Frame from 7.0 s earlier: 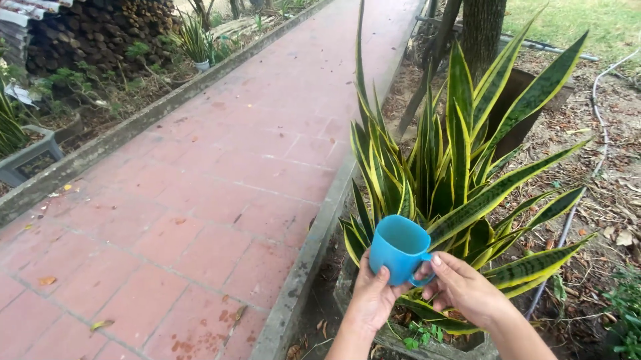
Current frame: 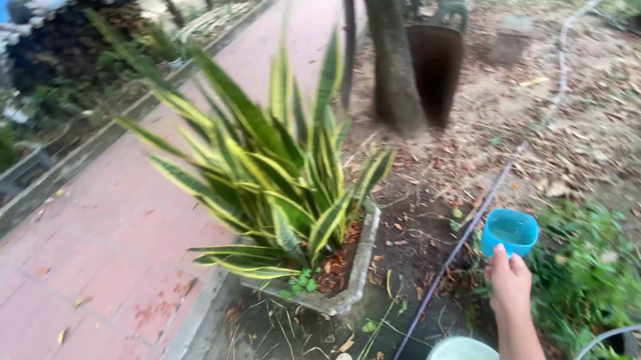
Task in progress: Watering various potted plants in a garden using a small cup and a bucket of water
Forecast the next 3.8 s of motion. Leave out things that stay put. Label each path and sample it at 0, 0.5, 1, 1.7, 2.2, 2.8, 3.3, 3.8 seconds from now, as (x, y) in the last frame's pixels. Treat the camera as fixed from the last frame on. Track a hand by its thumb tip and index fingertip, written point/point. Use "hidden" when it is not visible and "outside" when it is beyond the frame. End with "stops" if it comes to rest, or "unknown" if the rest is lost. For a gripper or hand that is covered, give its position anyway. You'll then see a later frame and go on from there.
blue plastic cup with handle: (510, 235) (403, 171) (296, 176) (327, 167) (347, 165) (360, 176) (359, 165) (283, 127)
right hand: (500, 245)/(493, 257) (415, 182)/(408, 193) (322, 185)/(317, 198) (352, 170)/(349, 179) (371, 166)/(369, 177) (391, 181)/(385, 187) (385, 166)/(382, 171) (296, 114)/(300, 123)

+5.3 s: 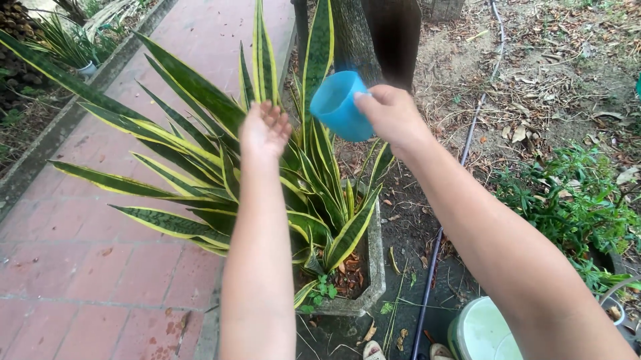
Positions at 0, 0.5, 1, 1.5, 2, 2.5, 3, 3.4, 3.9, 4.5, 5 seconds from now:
blue plastic cup with handle: (344, 106) (306, 115) (362, 109) (306, 133) (320, 124) (283, 128) (296, 132) (296, 129) (263, 147) (286, 139) (242, 149)
left hand: (250, 105)/(266, 105) (254, 138)/(260, 126) (228, 56)/(231, 58) (268, 145)/(278, 139) (212, 85)/(214, 89) (243, 149)/(251, 148) (230, 131)/(241, 127) (234, 150)/(248, 149) (230, 162)/(235, 159) (207, 156)/(222, 154) (232, 169)/(229, 162)
right hand: (360, 100)/(354, 106) (328, 107)/(320, 113) (384, 96)/(384, 114) (321, 120)/(319, 129) (343, 121)/(340, 126) (300, 118)/(300, 129) (319, 120)/(316, 130) (313, 114)/(321, 130) (279, 131)/(291, 149) (303, 122)/(308, 138) (255, 133)/(267, 150)

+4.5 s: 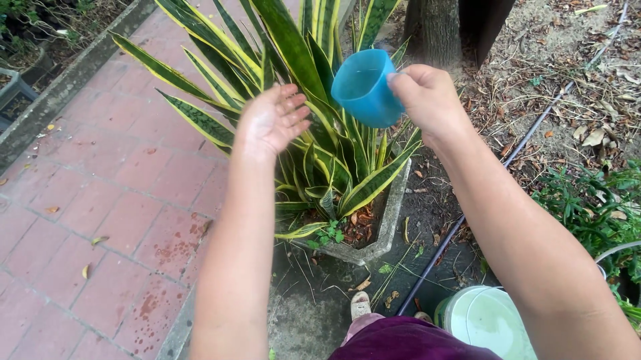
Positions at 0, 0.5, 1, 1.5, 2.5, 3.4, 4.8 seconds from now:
blue plastic cup with handle: (368, 88) (321, 86) (385, 78) (369, 82) (358, 75) (323, 72) (386, 52)
left hand: (282, 86)/(296, 89) (298, 110)/(298, 101) (286, 51)/(296, 60) (308, 106)/(314, 106) (278, 75)/(287, 78) (278, 91)/(284, 83) (310, 29)/(319, 31)
right hand: (391, 74)/(392, 93) (340, 73)/(347, 95) (409, 66)/(417, 86) (393, 70)/(403, 91) (383, 58)/(388, 79) (346, 53)/(357, 77) (418, 41)/(412, 54)

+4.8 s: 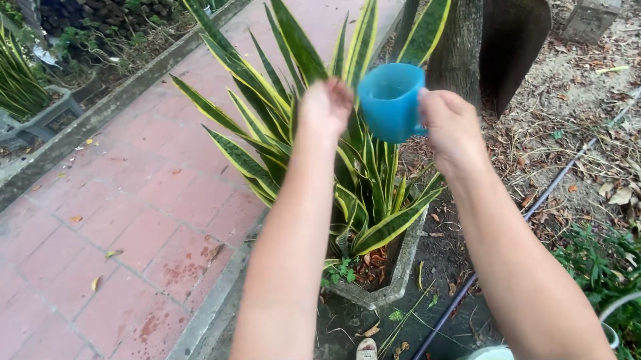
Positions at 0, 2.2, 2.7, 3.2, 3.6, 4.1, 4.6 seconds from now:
blue plastic cup with handle: (392, 102) hidden hidden (337, 164) (209, 171) (173, 157) (145, 111)

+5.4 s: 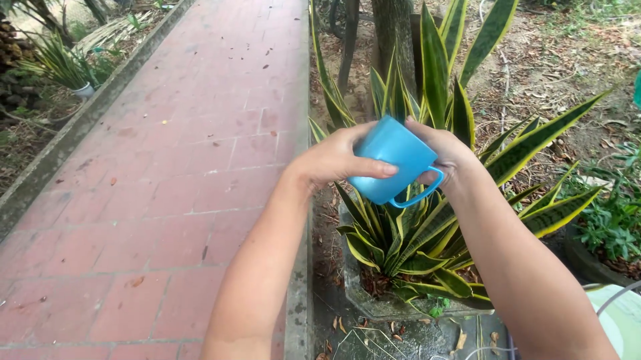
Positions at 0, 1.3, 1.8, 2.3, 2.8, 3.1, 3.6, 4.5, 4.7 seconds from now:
blue plastic cup with handle: (392, 161) (382, 161) (339, 216) (314, 220) (349, 195) (355, 176) (332, 235) (367, 226) (387, 229)
left hand: (397, 181)/(392, 129) (393, 178)/(375, 128) (337, 233)/(325, 175) (318, 242)/(300, 184) (355, 203)/(343, 151) (361, 197)/(343, 140) (327, 255)/(317, 205) (365, 248)/(348, 189) (388, 247)/(374, 189)
right hand: (404, 115)/(411, 141) (398, 126)/(402, 146) (419, 41)/(417, 55) (382, 110)/(374, 134) (362, 155)/(363, 176) (380, 131)/(376, 153) (461, 33)/(459, 52) (384, 194)/(386, 211) (392, 190)/(396, 211)

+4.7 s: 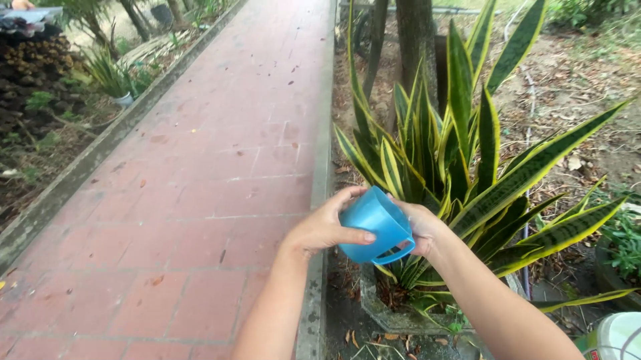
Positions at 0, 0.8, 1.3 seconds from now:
blue plastic cup with handle: (374, 226) (367, 238) (382, 224)
left hand: (371, 242)/(365, 189) (358, 251)/(360, 207) (379, 240)/(384, 190)
right hand: (382, 192)/(385, 212) (516, 89)/(512, 105) (410, 200)/(412, 218)

